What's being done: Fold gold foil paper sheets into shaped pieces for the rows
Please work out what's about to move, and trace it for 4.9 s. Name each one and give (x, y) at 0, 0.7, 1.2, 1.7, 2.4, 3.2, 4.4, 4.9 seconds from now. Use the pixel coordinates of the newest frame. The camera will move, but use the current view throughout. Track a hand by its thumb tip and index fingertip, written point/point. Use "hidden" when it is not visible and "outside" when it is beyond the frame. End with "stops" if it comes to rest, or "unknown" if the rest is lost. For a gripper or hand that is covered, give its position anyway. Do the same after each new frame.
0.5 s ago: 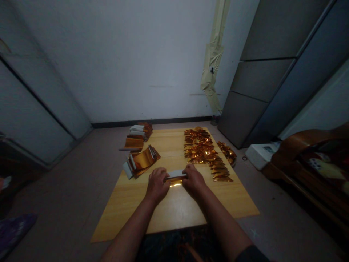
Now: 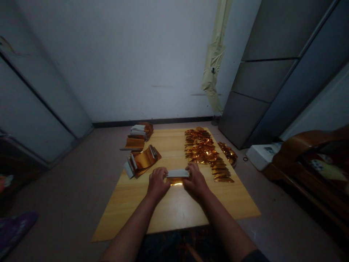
left hand: (167, 180)/(168, 175) (168, 180)/(169, 179) (170, 183)/(171, 179) (169, 178)/(170, 180) (167, 177)/(167, 179) (167, 177)/(167, 179) (171, 177)/(172, 179) (167, 187)/(173, 182)
right hand: (188, 180)/(185, 171) (183, 185)/(182, 183) (182, 182)/(182, 183) (184, 175)/(185, 180) (183, 174)/(185, 174) (185, 173)/(185, 175) (184, 174)/(182, 173) (176, 177)/(182, 170)

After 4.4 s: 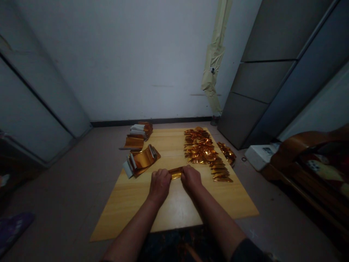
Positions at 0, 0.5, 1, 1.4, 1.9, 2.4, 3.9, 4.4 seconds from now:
left hand: (170, 177)/(172, 179) (167, 187)/(173, 182) (166, 187)/(172, 182) (169, 175)/(169, 178) (168, 172)/(167, 175) (164, 173)/(167, 173) (164, 176)/(167, 173) (162, 181)/(168, 174)
right hand: (184, 174)/(182, 173) (176, 177)/(181, 170) (186, 174)/(183, 173) (183, 172)/(184, 171) (176, 171)/(182, 169) (184, 171)/(184, 170) (183, 174)/(184, 166) (185, 177)/(181, 168)

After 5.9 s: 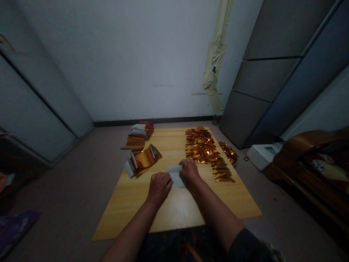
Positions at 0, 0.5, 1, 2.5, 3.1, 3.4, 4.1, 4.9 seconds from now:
left hand: (171, 180)/(171, 182) (171, 181)/(170, 181) (173, 180)/(176, 178) (171, 181)/(175, 176) (172, 183)/(174, 176) (168, 185)/(174, 178) (172, 184)/(173, 184) (173, 182)/(173, 182)
right hand: (183, 171)/(179, 164) (181, 178)/(179, 177) (180, 180)/(179, 178) (181, 187)/(180, 185) (179, 185)/(178, 184) (180, 181)/(179, 183) (180, 181)/(179, 184) (178, 180)/(179, 182)

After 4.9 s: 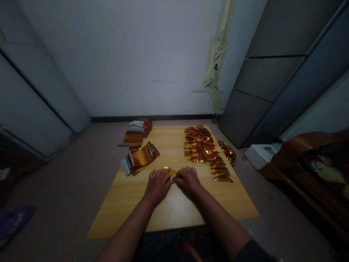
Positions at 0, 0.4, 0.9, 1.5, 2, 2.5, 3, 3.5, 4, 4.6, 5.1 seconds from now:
left hand: (171, 180)/(171, 180) (170, 180)/(171, 180) (172, 183)/(170, 182) (166, 180)/(170, 179) (166, 179)/(171, 177) (170, 182)/(172, 181) (169, 185)/(172, 179) (170, 181)/(172, 179) (168, 185)/(172, 180) (162, 187)/(172, 183) (163, 187)/(172, 180)

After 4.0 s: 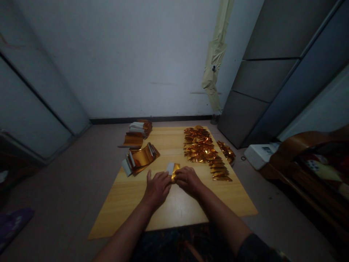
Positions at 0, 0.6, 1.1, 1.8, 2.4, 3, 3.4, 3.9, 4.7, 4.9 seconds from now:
left hand: (169, 185)/(173, 180) (163, 187)/(172, 183) (163, 187)/(172, 180) (164, 189)/(173, 182) (167, 189)/(173, 183) (166, 189)/(173, 184) (166, 190)/(171, 186) (165, 176)/(165, 178) (167, 181)/(170, 180) (168, 183)/(170, 181)
right hand: (175, 181)/(173, 181) (174, 176)/(173, 175) (174, 175)/(173, 176) (174, 175)/(174, 175) (181, 177)/(176, 176) (174, 177)/(175, 175) (180, 174)/(175, 175) (171, 188)/(171, 185) (177, 184)/(178, 185) (176, 185)/(176, 185)

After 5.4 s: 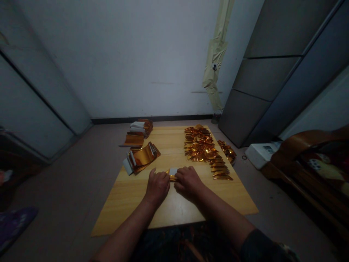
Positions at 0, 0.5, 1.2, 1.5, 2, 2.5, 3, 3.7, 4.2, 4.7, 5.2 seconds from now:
left hand: (168, 180)/(169, 180) (166, 182)/(170, 178) (164, 187)/(170, 180) (165, 189)/(172, 184) (165, 190)/(172, 186) (170, 189)/(175, 179) (172, 190)/(174, 182) (171, 189)/(174, 182) (171, 188)/(174, 182) (167, 180)/(170, 172) (165, 182)/(170, 171)
right hand: (176, 183)/(177, 181) (178, 181)/(179, 183) (178, 179)/(178, 181) (178, 180)/(178, 182) (177, 178)/(179, 179) (177, 178)/(178, 178) (183, 179)/(178, 177) (177, 177)/(178, 175) (179, 179)/(178, 175) (177, 187)/(176, 189) (176, 186)/(175, 186)

